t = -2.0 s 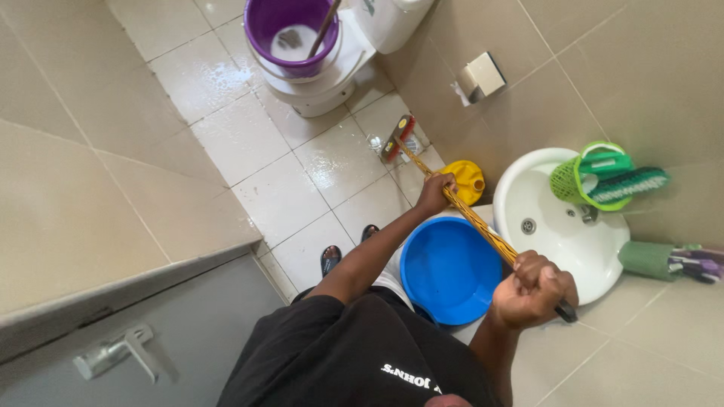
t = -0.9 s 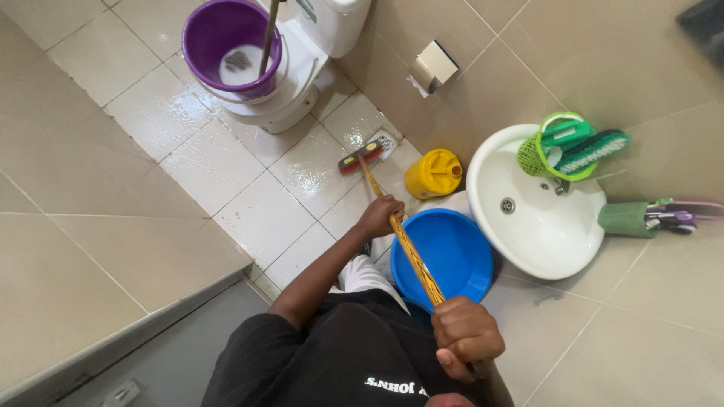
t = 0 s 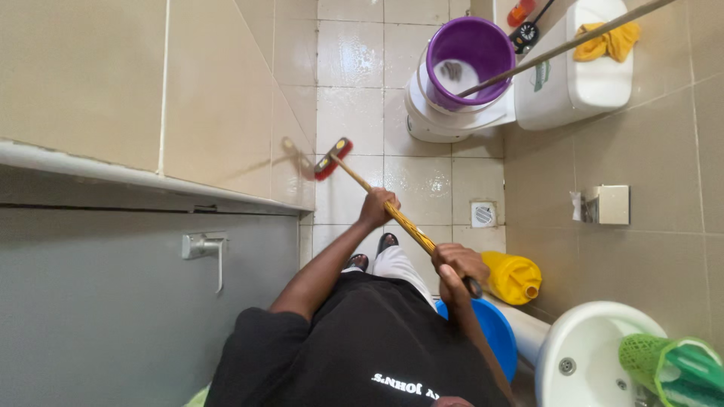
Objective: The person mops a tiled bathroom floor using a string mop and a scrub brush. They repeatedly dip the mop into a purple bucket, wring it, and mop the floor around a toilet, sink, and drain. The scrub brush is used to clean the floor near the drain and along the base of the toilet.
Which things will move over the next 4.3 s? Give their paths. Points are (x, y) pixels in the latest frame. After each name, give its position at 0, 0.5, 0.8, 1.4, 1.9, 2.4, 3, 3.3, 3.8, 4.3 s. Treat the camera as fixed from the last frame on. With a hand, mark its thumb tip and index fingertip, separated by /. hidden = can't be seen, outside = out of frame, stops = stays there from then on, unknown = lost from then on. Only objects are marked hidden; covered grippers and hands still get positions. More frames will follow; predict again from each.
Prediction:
long-handled red scrub brush: (393, 210) (406, 193) (428, 154) (397, 71) outside outside outside outside outside outside
left hand: (399, 203)/(389, 209) (408, 193)/(400, 199) (424, 162)/(417, 166) (401, 97)/(392, 99) (400, 38)/(394, 35) (393, 20)/(384, 18) (404, 17)/(399, 17) (414, 34)/(406, 33) (418, 40)/(407, 45) (377, 2)/(370, 0)
right hand: (444, 269)/(462, 278) (494, 224)/(513, 229) (515, 160)/(532, 176) (442, 60)/(460, 75) outside outside outside outside outside outside

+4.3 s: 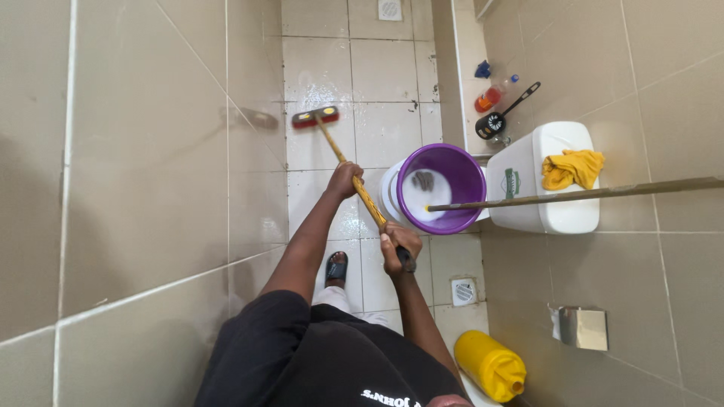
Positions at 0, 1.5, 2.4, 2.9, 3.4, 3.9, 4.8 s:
long-handled red scrub brush: (361, 189) (414, 398) outside outside outside outside outside
left hand: (361, 179)/(354, 180) (411, 344)/(404, 346) outside outside outside outside outside
right hand: (385, 237)/(398, 250) outside outside outside outside outside outside

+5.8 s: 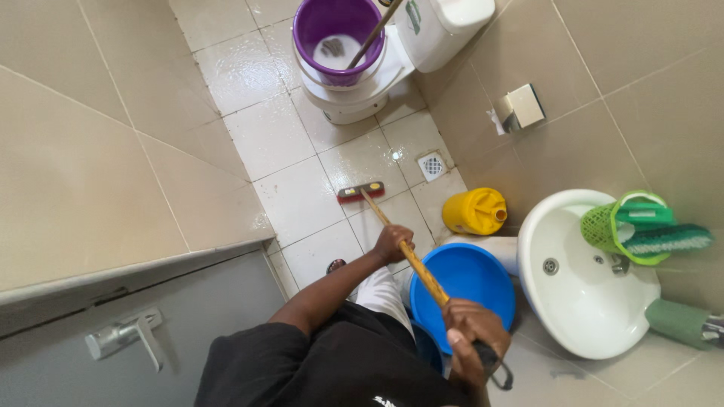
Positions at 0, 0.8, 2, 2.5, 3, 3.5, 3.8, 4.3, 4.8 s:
long-handled red scrub brush: (407, 251) (394, 201) (439, 222) (452, 187) (459, 188) (465, 181) (462, 189) (459, 184) (417, 197)
left hand: (413, 244)/(403, 243) (408, 191)/(400, 190) (463, 219)/(455, 214) (481, 173)/(475, 172) (490, 172)/(486, 172) (499, 162)/(494, 161) (488, 175)/(489, 169) (483, 171)/(482, 165) (439, 184)/(437, 182)
right hand: (446, 332)/(468, 342) (439, 272)/(456, 278) (548, 282)/(563, 295) (571, 228)/(589, 238) (579, 227)/(594, 237) (589, 205)/(606, 216) (586, 219)/(592, 230) (578, 207)/(588, 220) (576, 225)/(586, 229)

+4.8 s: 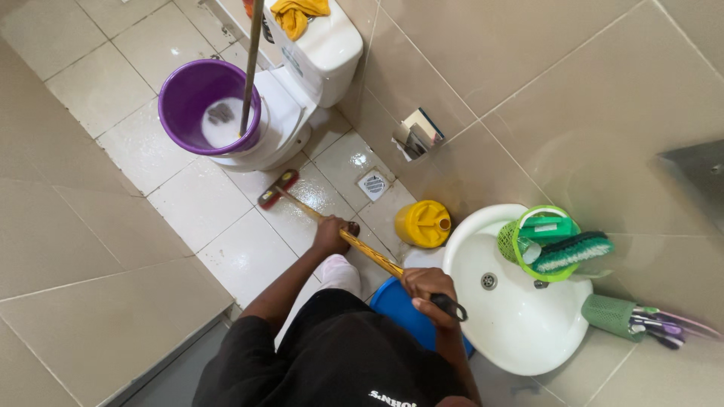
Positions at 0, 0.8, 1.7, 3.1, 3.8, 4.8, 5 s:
long-handled red scrub brush: (351, 240) (355, 268) (492, 186) (466, 116) stops
string mop with wooden handle: (252, 62) (252, 62) (252, 62) (252, 62) outside (214, 99) (207, 175)
left hand: (350, 237)/(347, 237) (353, 268)/(350, 266) (342, 242)/(338, 231) (252, 167)/(244, 157) (207, 95)/(190, 79) (176, 118)/(168, 102) (187, 194)/(182, 183)
right hand: (417, 308)/(434, 303) (455, 303)/(463, 305) (579, 147)/(571, 163) (393, 89)/(394, 102) outside (180, 66)/(184, 83) (172, 184)/(172, 181)

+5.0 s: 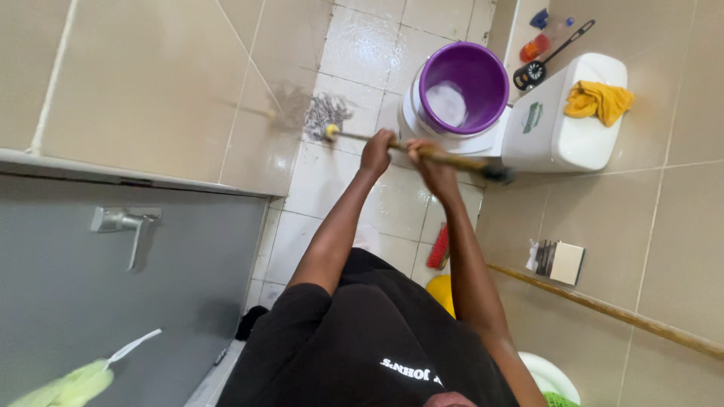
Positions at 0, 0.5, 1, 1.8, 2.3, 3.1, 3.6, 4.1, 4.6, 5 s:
string mop with wooden handle: (402, 147) (350, 224) (323, 276) (304, 272) (344, 295) (318, 281) (312, 286) (316, 222) (319, 175) (328, 197)
left hand: (384, 147)/(394, 140) (365, 221)/(356, 221) (347, 276)/(333, 280) (327, 259)/(317, 262) (365, 289)/(355, 292) (343, 277)/(330, 282) (337, 265)/(321, 272) (329, 249)/(324, 241) (339, 195)/(334, 197) (354, 218)/(346, 219)
right hand: (410, 151)/(411, 149) (354, 280)/(373, 281) (338, 360)/(348, 365) (290, 355)/(305, 360) (406, 395)/(407, 404) (325, 372)/(343, 376) outside (314, 303)/(322, 307) (311, 228)/(320, 232) (339, 249)/(346, 256)

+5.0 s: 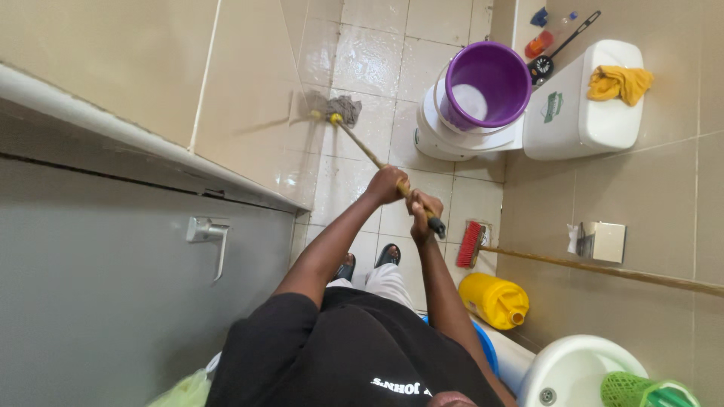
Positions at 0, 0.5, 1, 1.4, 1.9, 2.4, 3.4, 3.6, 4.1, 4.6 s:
string mop with wooden handle: (382, 168) (369, 241) (375, 230) (410, 197) (405, 216) (403, 175) (423, 202) (428, 186) (420, 175) (404, 196)
left hand: (408, 187)/(400, 189) (394, 255)/(378, 261) (385, 241)/(373, 248) (420, 217)/(412, 219) (417, 240)/(410, 240) (421, 194)/(410, 196) (434, 208)/(424, 205) (439, 207)/(429, 198) (430, 175)/(427, 177) (409, 206)/(405, 207)
right hand: (415, 206)/(420, 214) (382, 306)/(390, 311) (354, 305)/(364, 305) (401, 257)/(410, 254) (425, 280)/(405, 277) (420, 218)/(413, 215) (426, 234)/(423, 245) (439, 232)/(438, 241) (462, 205)/(462, 205) (415, 240)/(410, 246)

